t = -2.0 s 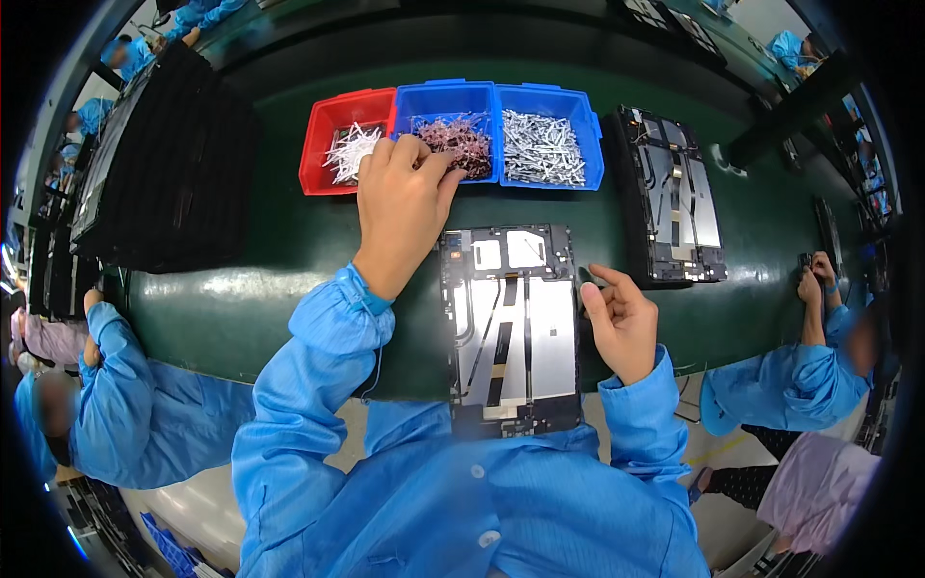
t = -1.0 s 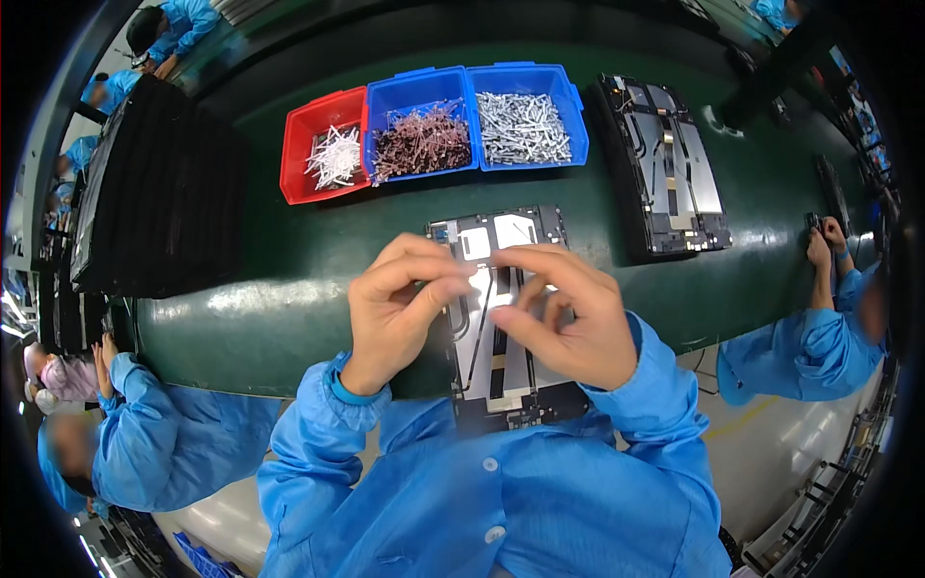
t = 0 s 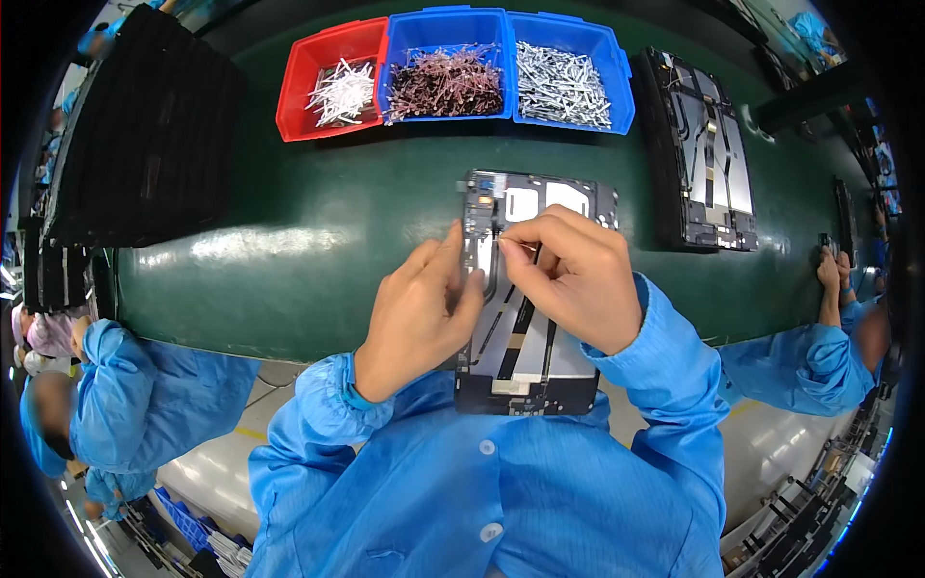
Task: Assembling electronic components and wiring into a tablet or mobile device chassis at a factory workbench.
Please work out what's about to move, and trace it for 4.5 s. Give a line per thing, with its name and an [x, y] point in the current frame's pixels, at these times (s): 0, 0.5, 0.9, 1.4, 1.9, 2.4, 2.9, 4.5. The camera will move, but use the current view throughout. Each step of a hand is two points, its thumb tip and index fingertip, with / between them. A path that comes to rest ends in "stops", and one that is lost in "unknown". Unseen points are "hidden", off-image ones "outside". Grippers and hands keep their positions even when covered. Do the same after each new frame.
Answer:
tiny pink-tabbed component: [497, 238] [491, 240] [483, 241] [480, 244] [477, 245] hidden hidden hidden
left hand: [473, 276]/[465, 222] [481, 285]/[472, 230] [463, 238]/[461, 236] [464, 240]/[458, 241] [465, 244]/[456, 241] [476, 240]/[465, 232] [471, 216]/[455, 221] [368, 171]/[359, 151]
right hand: [512, 249]/[514, 238] [504, 252]/[505, 241] [504, 259]/[503, 249] [500, 261]/[504, 253] [499, 263]/[502, 255] [518, 248]/[526, 245] [555, 95]/[557, 90] [585, 228]/[586, 220]

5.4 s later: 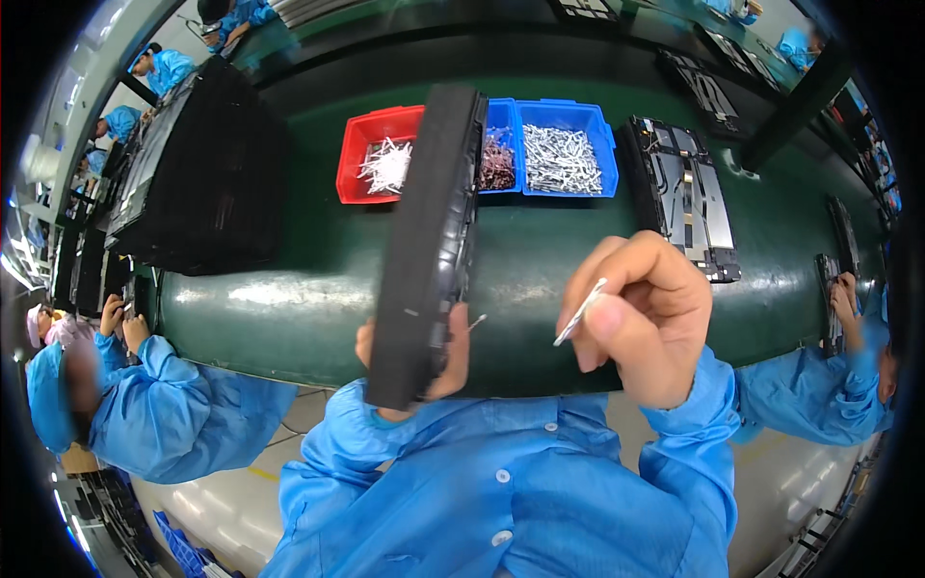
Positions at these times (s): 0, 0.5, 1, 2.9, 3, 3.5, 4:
tablet chassis on black foam tray: [431, 246] [447, 253] [451, 253] [414, 248] [470, 258] [697, 191] [691, 191]
small white button strip: [580, 312] [474, 313] [478, 320] hidden hidden hidden hidden
left hand: [455, 315]/[442, 294] [452, 319]/[435, 272] [453, 320]/[442, 287] [422, 319]/[402, 282] [433, 304]/[431, 261] [528, 291]/[520, 262] [510, 301]/[513, 283]
right hand: [588, 304]/[591, 295] [487, 304]/[490, 303] [489, 318]/[498, 317] [582, 270]/[600, 198] [577, 293]/[573, 231] [747, 214]/[740, 200] [739, 218]/[751, 200]

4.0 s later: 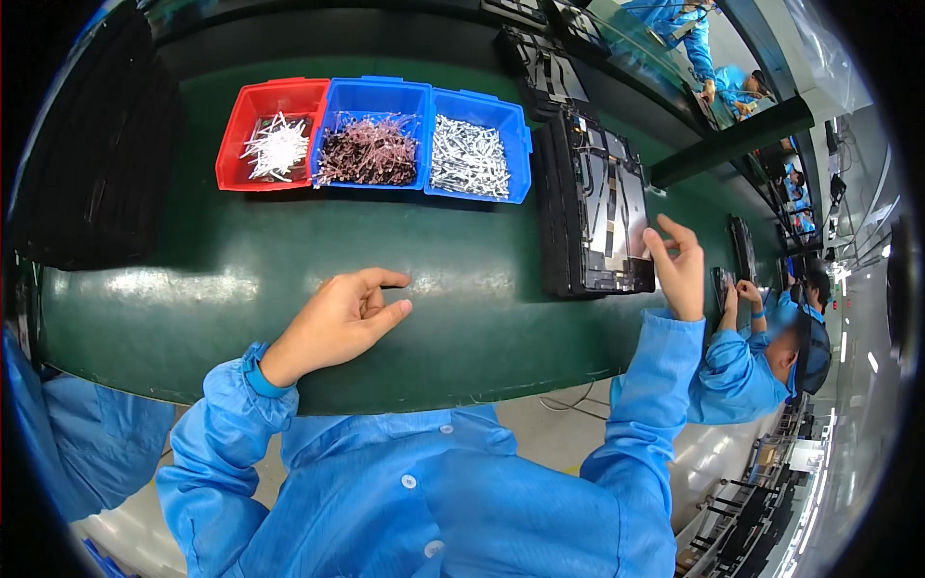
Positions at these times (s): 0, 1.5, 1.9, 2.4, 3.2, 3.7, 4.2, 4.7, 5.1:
tablet chassis on black foam tray: [548, 69] [466, 371] [465, 330] [431, 343] [426, 351] [418, 347] stops
tiny pink-tabbed component: hidden hidden [344, 131] [320, 134] [429, 351] [391, 329] [381, 334] [369, 293] [360, 294]
left hand: [403, 308]/[404, 287] [342, 160]/[334, 140] [336, 142]/[330, 136] [314, 143]/[310, 133] [417, 357]/[415, 349] [379, 337]/[379, 323] [354, 339]/[366, 326] [345, 303]/[343, 288] [349, 295]/[344, 291]
right hand: [647, 234]/[660, 218] [550, 496]/[585, 355] [460, 438]/[540, 355] [486, 316]/[524, 252] [460, 282]/[464, 269] [415, 344]/[419, 287] [400, 342]/[396, 331] [387, 304]/[388, 299] [380, 311]/[382, 304]

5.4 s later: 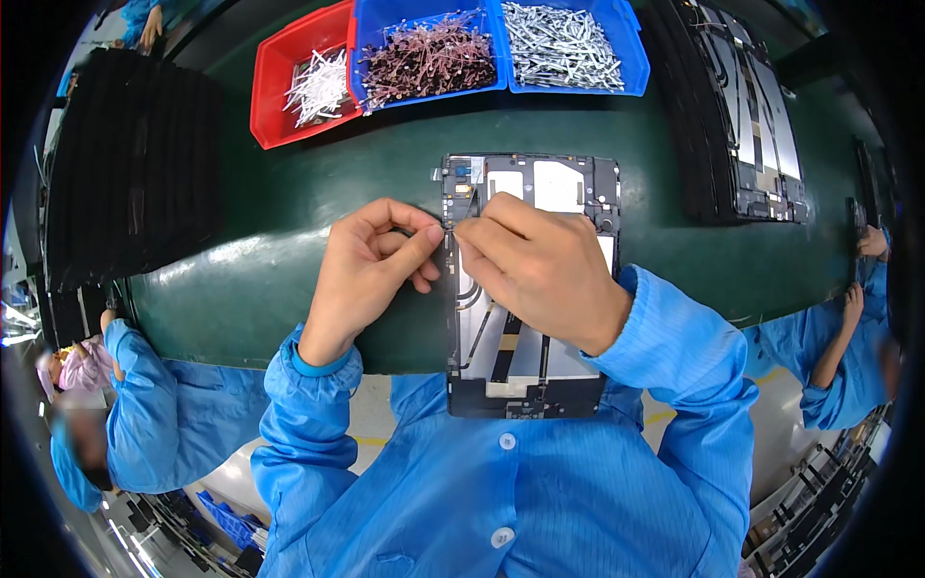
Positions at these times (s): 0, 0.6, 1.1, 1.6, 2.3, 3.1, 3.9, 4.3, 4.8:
small white button strip: hidden hidden hidden hidden hidden [471, 176] [470, 203] [470, 206] [529, 238]
left hand: [437, 231]/[432, 230] [435, 232]/[431, 232] [432, 238]/[428, 233] [443, 230]/[431, 227] [449, 220]/[434, 223] [447, 189]/[453, 179] [458, 213]/[453, 217] [449, 209]/[450, 192] [332, 114]/[342, 118]
right hand: [476, 249]/[474, 239] [474, 249]/[473, 238] [474, 251]/[472, 237] [491, 238]/[499, 238] [565, 60]/[558, 52] [499, 186]/[486, 165] [489, 197]/[486, 196] [488, 211]/[490, 205] [509, 220]/[515, 209]

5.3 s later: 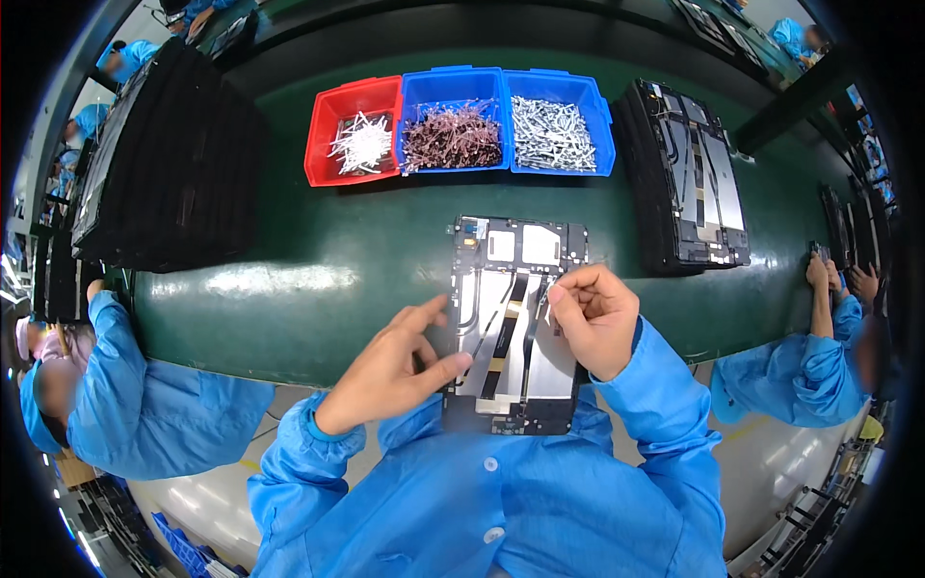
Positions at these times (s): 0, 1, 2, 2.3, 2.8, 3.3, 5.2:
tablet chassis on black foam tray: [516, 325] [382, 244] [405, 235] [412, 239] [417, 241] [423, 249] [706, 168]
small white button strip: [551, 306] [548, 331] [432, 341] [441, 344] [449, 340] [461, 344] hidden
left hand: [457, 353]/[439, 307] [427, 317]/[408, 288] [429, 299]/[407, 266] [427, 298]/[404, 263] [431, 303]/[404, 256] [432, 295]/[398, 249] [505, 305]/[511, 282]
right hand: [550, 300]/[557, 292] [559, 317]/[563, 305] [439, 341]/[448, 326] [447, 350]/[458, 333] [456, 335]/[461, 318] [463, 316]/[455, 267] [759, 208]/[756, 200]

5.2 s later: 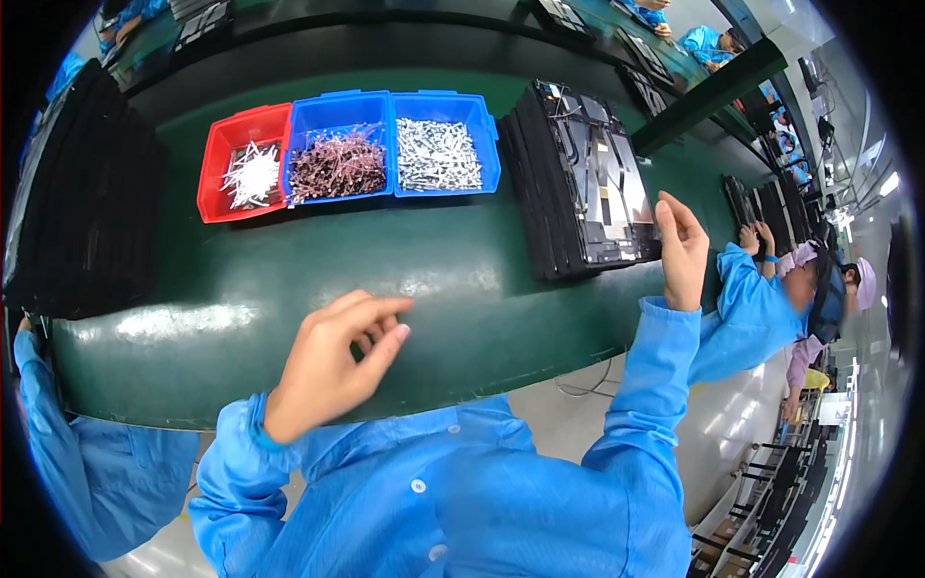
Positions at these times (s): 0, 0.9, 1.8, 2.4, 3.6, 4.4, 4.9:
tablet chassis on black foam tray: [643, 90] [643, 90] [643, 90] [739, 192] [413, 341] [419, 358] [425, 353]
tiny pink-tabbed component: hidden hidden hidden hidden [299, 196] [382, 354] [368, 341]
left hand: [398, 331]/[402, 308] [752, 347]/[760, 387] [437, 274]/[445, 268] [299, 195]/[296, 183] [293, 203]/[290, 203] [379, 360]/[377, 355] [355, 348]/[353, 336]
right hand: [658, 208]/[654, 201] [673, 144]/[666, 140] [688, 137]/[683, 136] [751, 257]/[750, 258] [463, 457]/[451, 449] [434, 292]/[444, 253] [386, 353]/[377, 331]

